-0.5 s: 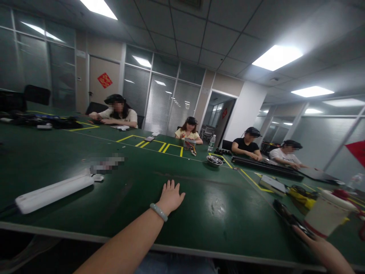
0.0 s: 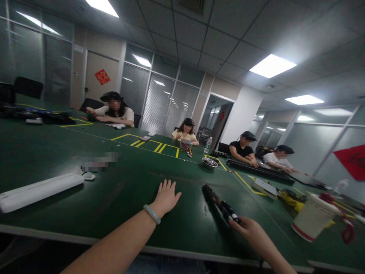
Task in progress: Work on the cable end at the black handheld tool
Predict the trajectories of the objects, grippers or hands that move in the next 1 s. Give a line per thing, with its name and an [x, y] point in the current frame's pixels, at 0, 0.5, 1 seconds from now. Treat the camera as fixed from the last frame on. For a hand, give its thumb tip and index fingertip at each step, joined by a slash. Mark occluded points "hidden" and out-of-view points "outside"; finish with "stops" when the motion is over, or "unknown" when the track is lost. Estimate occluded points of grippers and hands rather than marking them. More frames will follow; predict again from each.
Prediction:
black handheld electric tool with cable: [221, 205] [159, 194] [159, 195]
left hand: [182, 192]/[176, 182] [188, 195]/[188, 194] [187, 205]/[191, 198]
right hand: [234, 221]/[234, 228] [185, 208]/[184, 195] [203, 233]/[200, 223]

